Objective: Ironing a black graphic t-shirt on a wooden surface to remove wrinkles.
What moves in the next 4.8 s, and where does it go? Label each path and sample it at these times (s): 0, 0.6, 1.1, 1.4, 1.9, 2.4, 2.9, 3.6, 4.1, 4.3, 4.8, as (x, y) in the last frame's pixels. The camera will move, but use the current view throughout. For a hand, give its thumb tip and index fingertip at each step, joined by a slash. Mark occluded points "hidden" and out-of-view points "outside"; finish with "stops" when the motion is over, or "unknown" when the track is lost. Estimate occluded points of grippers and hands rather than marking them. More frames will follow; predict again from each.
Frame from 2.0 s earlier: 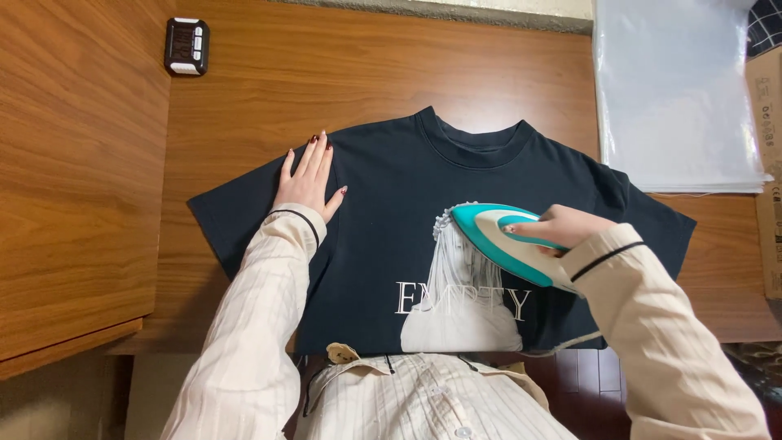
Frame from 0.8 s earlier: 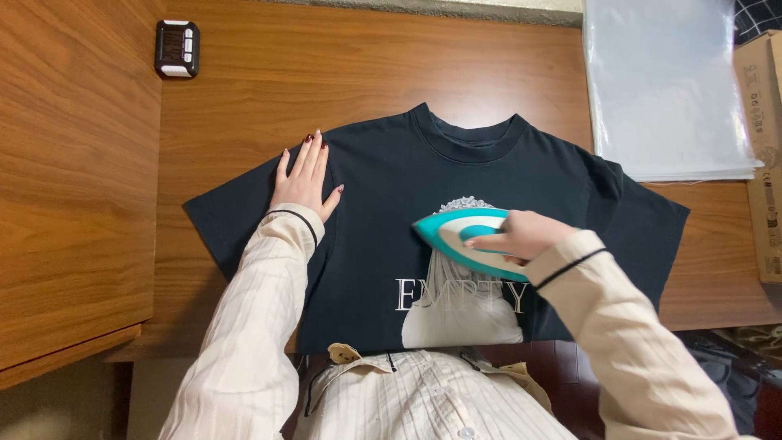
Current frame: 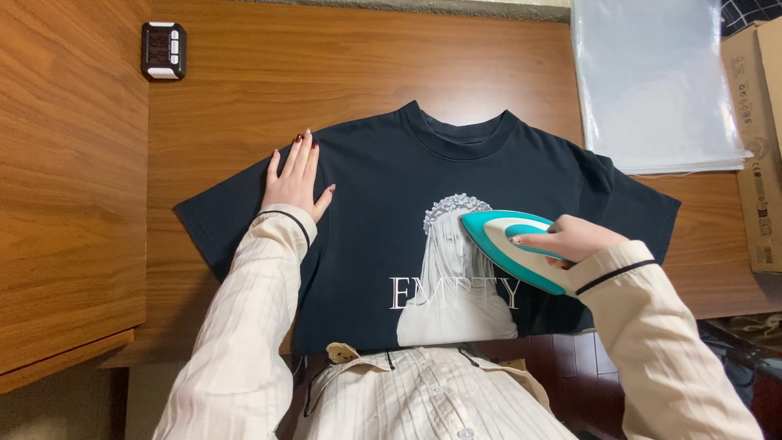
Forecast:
teal and white iron: (528, 249) (447, 254) (448, 254) (396, 262) (463, 267) (437, 278) (413, 277) (491, 292) (438, 282) (511, 284) (422, 274)
left hand: (333, 185)/(318, 144) (334, 185)/(318, 144) (335, 185)/(318, 145) (335, 184)/(318, 143) (333, 184)/(318, 144) (333, 185)/(317, 145) (333, 185)/(316, 145) (334, 185)/(315, 147) (365, 207)/(351, 169) stops
right hand: (515, 241)/(554, 265) (432, 255)/(475, 267) (429, 261)/(470, 274) (359, 276)/(403, 280) (443, 274)/(483, 291) (421, 284)/(459, 295) (386, 295)/(430, 305) (470, 293)/(508, 313) (406, 293)/(448, 299) (495, 274)/(537, 296) (386, 294)/(429, 297)

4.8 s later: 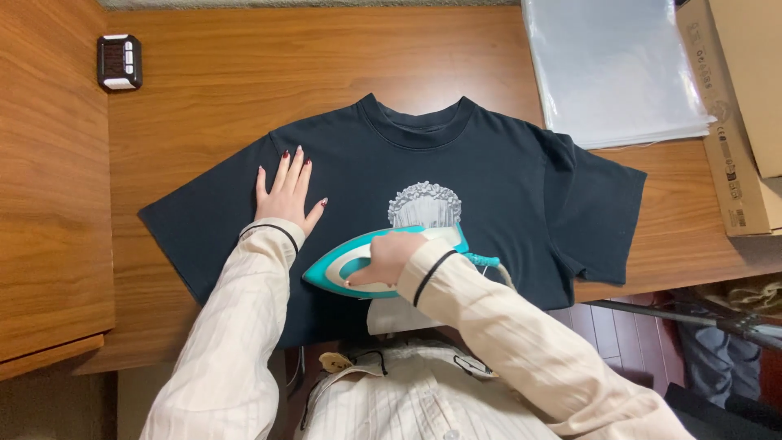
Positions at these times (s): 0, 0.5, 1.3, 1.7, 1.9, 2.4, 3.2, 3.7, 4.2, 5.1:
teal and white iron: (380, 260) (513, 253) (491, 250) (463, 243) (399, 254) (515, 247) (510, 241) (425, 246) (514, 240) (515, 232)
left hand: (325, 199)/(310, 162) (326, 200)/(310, 164) (326, 200)/(310, 164) (325, 199)/(309, 163) (325, 198)/(310, 163) (325, 199)/(310, 162) (326, 199)/(311, 165) (369, 189)/(355, 157) stops
right hand: (345, 282)/(388, 283) (495, 247)/(535, 268) (482, 238)/(522, 253) (441, 247)/(482, 263) (365, 268)/(407, 274) (498, 240)/(539, 262) (497, 231)/(535, 251) (397, 248)/(435, 259) (497, 237)/(535, 256) (500, 230)/(544, 245)

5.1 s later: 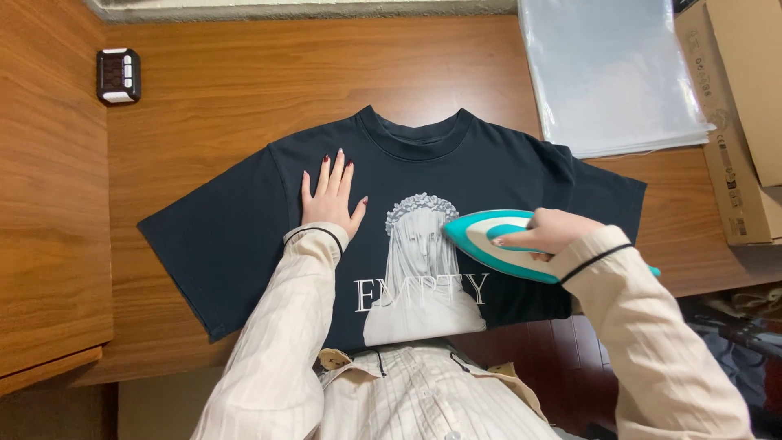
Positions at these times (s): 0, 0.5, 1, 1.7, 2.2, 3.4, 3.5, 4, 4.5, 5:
teal and white iron: (513, 244) (472, 242) (457, 237) (539, 261) (530, 243) (619, 232) (590, 218) (604, 235) (554, 183) (622, 221)
left hand: (365, 197)/(352, 163) (366, 197)/(353, 164) (366, 198)/(352, 164) (369, 196)/(353, 164) (408, 197)/(392, 166) (469, 180)/(459, 148) (469, 180)/(459, 148) (468, 182)/(459, 150) stops
right hand: (498, 242)/(543, 258) (461, 239)/(499, 254) (438, 244)/(479, 256) (526, 251)/(564, 278) (512, 237)/(550, 253) (606, 225)/(641, 251) (576, 210)/(610, 235) (595, 215)/(625, 246) (543, 167)/(570, 194) (617, 197)/(646, 233)

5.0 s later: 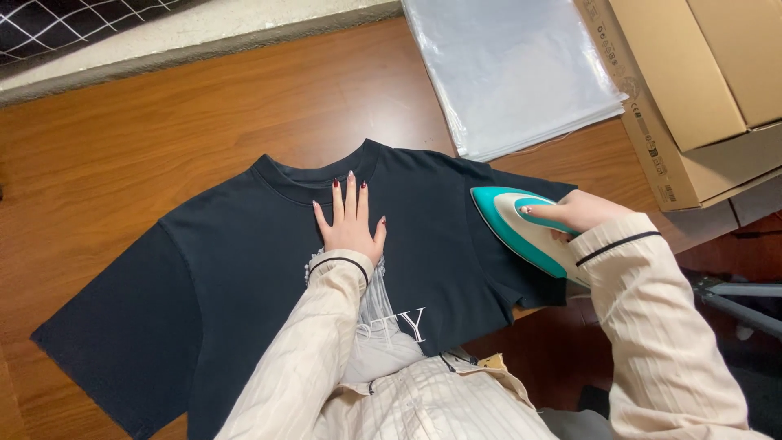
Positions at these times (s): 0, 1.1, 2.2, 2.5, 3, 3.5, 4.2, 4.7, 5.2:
teal and white iron: (532, 232) (503, 199) (463, 272) (534, 272) (467, 270) (560, 258) (556, 240) (471, 194) (543, 215)
right hand: (521, 209)/(558, 240) (498, 183)/(532, 211) (432, 290)/(475, 297) (521, 270)/(564, 286) (442, 286)/(485, 291) (547, 255)/(587, 278) (550, 227)/(584, 256) (462, 178)/(494, 201) (536, 198)/(569, 228)

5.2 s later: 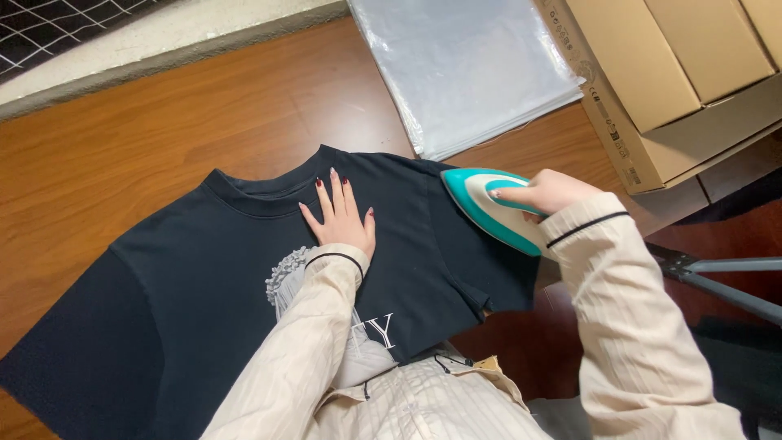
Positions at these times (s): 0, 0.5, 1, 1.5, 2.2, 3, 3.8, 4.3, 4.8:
teal and white iron: (503, 210) (525, 218) (598, 132) (620, 123) (625, 191) stops
black graphic t-shirt: (320, 323) (320, 323) (320, 323) (320, 323) (320, 323) (319, 319) (309, 319) (220, 234) (265, 219)
left hand: (369, 210)/(346, 180) (396, 198)/(375, 166) (397, 197)/(377, 165) (398, 197)/(378, 164) (394, 199)/(373, 167) (146, 259)/(114, 248) (79, 254)/(74, 251) (66, 136)/outside (208, 211)/(172, 189)
right hand: (491, 194)/(528, 221) (519, 198)/(550, 227) (609, 146)/(614, 166) (615, 138)/(618, 163) (597, 205)/(623, 227) (400, 176)/(406, 148) (421, 131)/(427, 120) (289, 36)/outside (350, 202)/(358, 165)

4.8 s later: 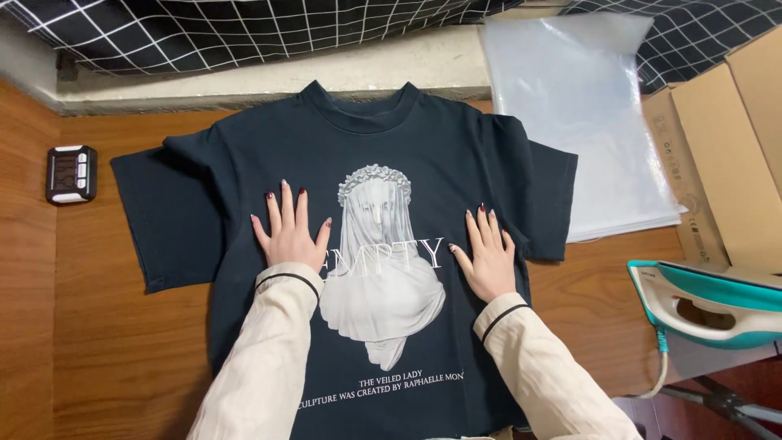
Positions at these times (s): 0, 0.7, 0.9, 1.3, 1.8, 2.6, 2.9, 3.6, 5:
left hand: (329, 221)/(304, 194) (303, 252)/(279, 228) (244, 296)/(217, 282) (224, 325)/(210, 337) (210, 329)/(205, 340) (224, 359)/(209, 383) (222, 372)/(205, 394) (224, 397)/(188, 419) (489, 292)/(485, 255)
right hand: (452, 246)/(466, 214) (493, 292)/(504, 270) (517, 317)/(543, 311) (527, 321)/(537, 334) (544, 322)/(550, 335) (542, 362)/(561, 383) (550, 368)/(573, 392) (553, 392)/(573, 402) (676, 340)/(725, 341)

